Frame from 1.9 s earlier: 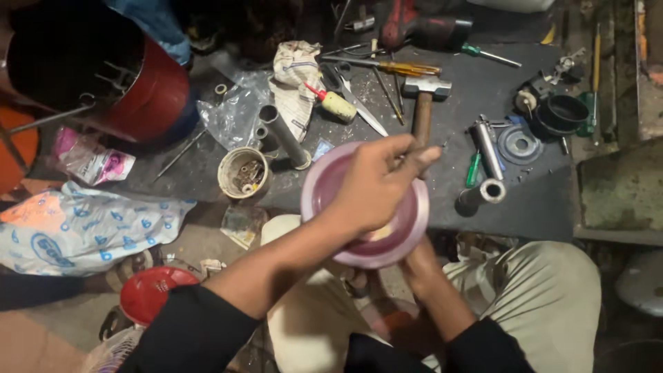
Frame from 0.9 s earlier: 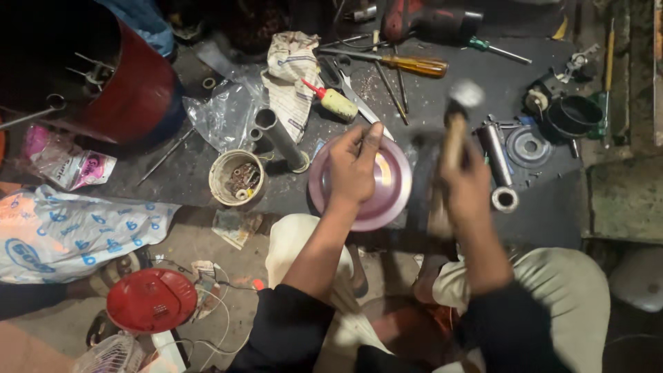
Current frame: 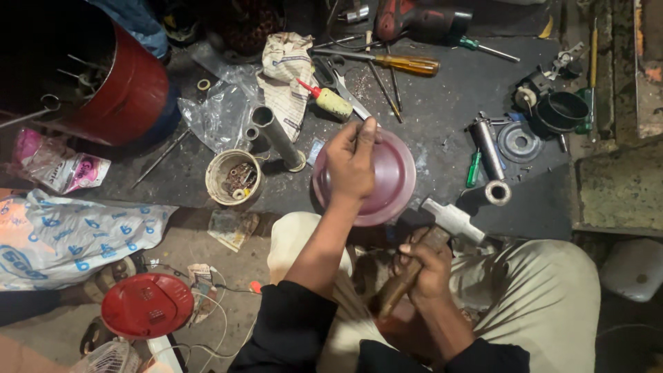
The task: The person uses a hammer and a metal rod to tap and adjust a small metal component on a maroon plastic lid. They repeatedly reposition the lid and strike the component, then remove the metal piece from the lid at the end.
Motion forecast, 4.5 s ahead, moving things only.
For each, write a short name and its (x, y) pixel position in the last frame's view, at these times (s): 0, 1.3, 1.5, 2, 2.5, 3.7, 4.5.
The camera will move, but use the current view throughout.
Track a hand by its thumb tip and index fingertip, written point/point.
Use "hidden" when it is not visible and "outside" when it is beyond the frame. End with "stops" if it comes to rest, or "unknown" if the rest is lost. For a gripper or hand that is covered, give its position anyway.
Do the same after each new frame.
right hand: (407, 248)/(414, 242) (414, 249)/(417, 248) (408, 250)/(412, 250) (418, 250)/(423, 253) (419, 249)/(424, 250) (419, 249)/(423, 248) (421, 237)/(423, 230)

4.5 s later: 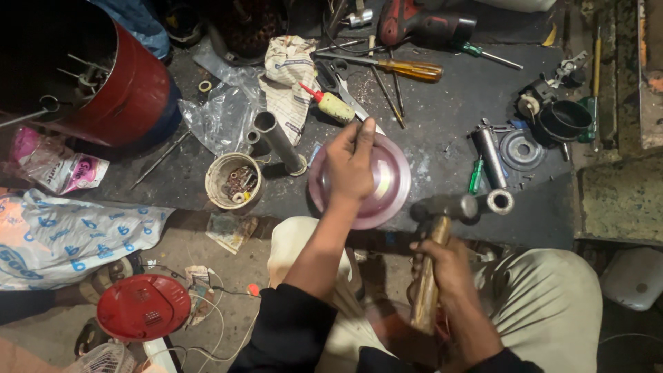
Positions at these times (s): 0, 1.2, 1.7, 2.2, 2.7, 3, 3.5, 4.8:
maroon round lid with central metal shaft: (359, 179) (461, 239) (438, 264) (379, 197) (407, 234) (405, 240) (353, 196) (359, 194)
wooden-handled hammer: (435, 249) (434, 115) (434, 115) (434, 115) (434, 115) (434, 115) (442, 115) (424, 265)
left hand: (370, 123)/(375, 144) (399, 184)/(414, 216) (478, 152)/(486, 176) (460, 158)/(452, 172) (449, 183)/(447, 203) (414, 190)/(424, 198) (362, 154)/(369, 165) (355, 144)/(364, 162)
right hand: (421, 244)/(423, 236) (465, 233)/(452, 214) (436, 235)/(419, 222) (395, 245)/(378, 243) (396, 229)/(380, 214) (418, 188)/(421, 175) (435, 137)/(443, 118) (401, 261)/(404, 258)

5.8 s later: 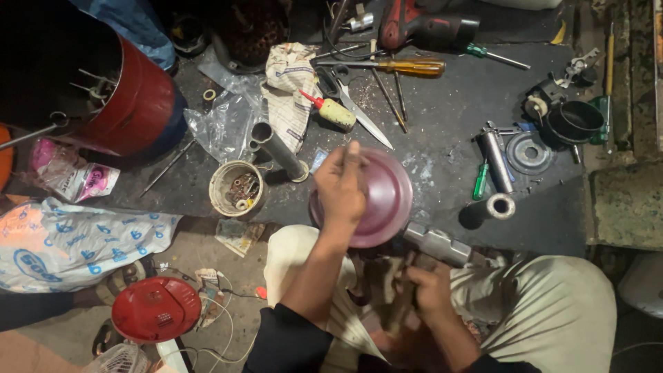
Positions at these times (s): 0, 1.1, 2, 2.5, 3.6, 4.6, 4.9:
maroon round lid with central metal shaft: (362, 197) (365, 194) (357, 190) (360, 193) (370, 198) (467, 290) (418, 261)
wooden-handled hammer: (421, 269) (419, 275) (422, 281) (428, 279) (443, 126) (435, 134) (435, 134)
left hand: (349, 145)/(360, 164) (353, 143)/(364, 162) (344, 138)/(356, 158) (352, 142)/(362, 162) (387, 154)/(389, 172) (390, 217)/(406, 241) (500, 199)/(501, 212)
right hand: (406, 270)/(403, 267) (407, 277)/(401, 272) (410, 282)/(407, 277) (417, 278)/(414, 273) (423, 133)/(439, 115) (496, 216)/(480, 197) (445, 239)/(438, 222)

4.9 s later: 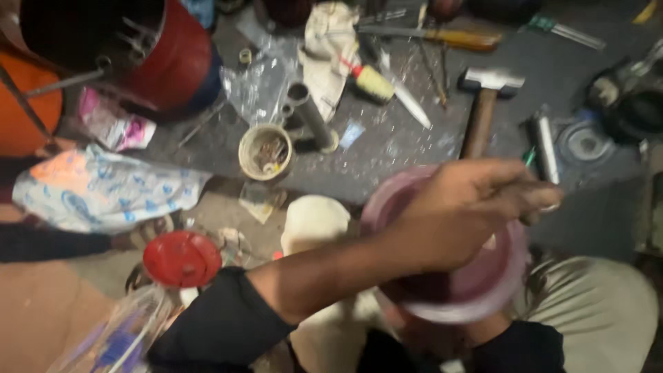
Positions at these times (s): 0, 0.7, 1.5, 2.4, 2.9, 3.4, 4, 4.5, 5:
maroon round lid with central metal shaft: (445, 245) (438, 212) (411, 166) (413, 163) (411, 166) (413, 168) stops
long screwdriver with amber handle: (433, 35) (433, 35) (433, 35) (592, 26) (583, 166) (544, 171) (546, 165) (568, 165) (577, 177)
left hand: (559, 182)/(554, 199) (494, 187)/(490, 198) (450, 131)/(451, 144) (414, 172)/(423, 141) (439, 164)/(392, 124) (442, 168)/(404, 123) stops
right hand: (475, 227)/(470, 210) (432, 195)/(433, 178) (482, 56)/(497, 26) (608, 100)/(625, 69) outside outside/(661, 154) outside/(637, 162) outside outside

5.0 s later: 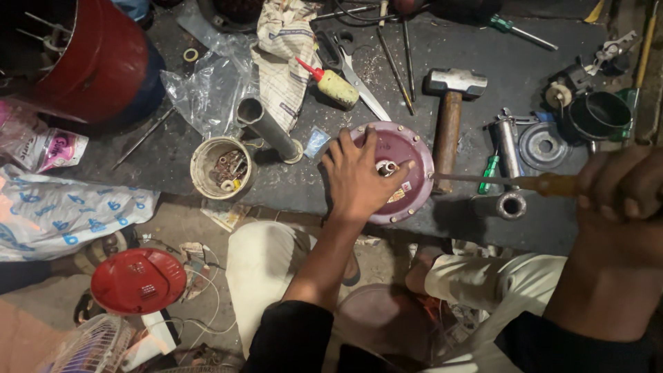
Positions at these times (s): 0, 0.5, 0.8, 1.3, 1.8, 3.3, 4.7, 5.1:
maroon round lid with central metal shaft: (384, 172) (385, 173) (384, 173) (378, 173) (374, 168) (381, 171) (369, 165) (370, 165)
long screwdriver with amber handle: (541, 183) (512, 175) (517, 169) (513, 164) (519, 249) (448, 258) (543, 103) (517, 95)
left hand: (410, 168)/(370, 128) (413, 171)/(372, 127) (415, 171)/(372, 128) (406, 173)/(361, 137) (383, 166)/(379, 151) (407, 175)/(368, 117) (373, 163)/(369, 144) (377, 161)/(378, 144)
right hand: outside/(641, 214) outside/(592, 168) outside/(596, 161) outside/(605, 154) outside/(619, 278) (532, 315)/(506, 318) (598, 130)/(588, 115) (487, 143)/(510, 114)

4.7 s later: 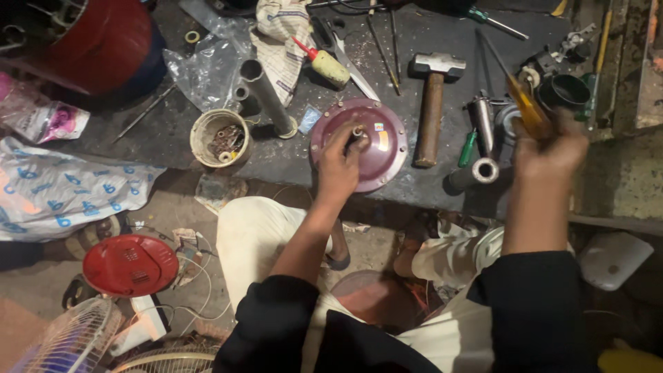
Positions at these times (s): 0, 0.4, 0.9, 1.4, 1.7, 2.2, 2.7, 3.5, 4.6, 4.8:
long screwdriver with amber handle: (518, 93) (492, 78) (496, 83) stops
left hand: (362, 143)/(358, 125) (366, 142)/(367, 125) (353, 145)/(361, 123) (353, 146)/(362, 123) (353, 147)/(365, 123) (362, 140)/(370, 125) (369, 144)/(364, 130) (370, 146)/(361, 129) outside outside
right hand: (565, 116)/(557, 104) (465, 123)/(485, 96) (365, 135)/(367, 120) (363, 136)/(372, 125) (366, 134)/(372, 126) (386, 140)/(391, 136) (447, 119)/(450, 109) (447, 121)/(447, 114) (399, 271)/(393, 264) (397, 266)/(393, 260)

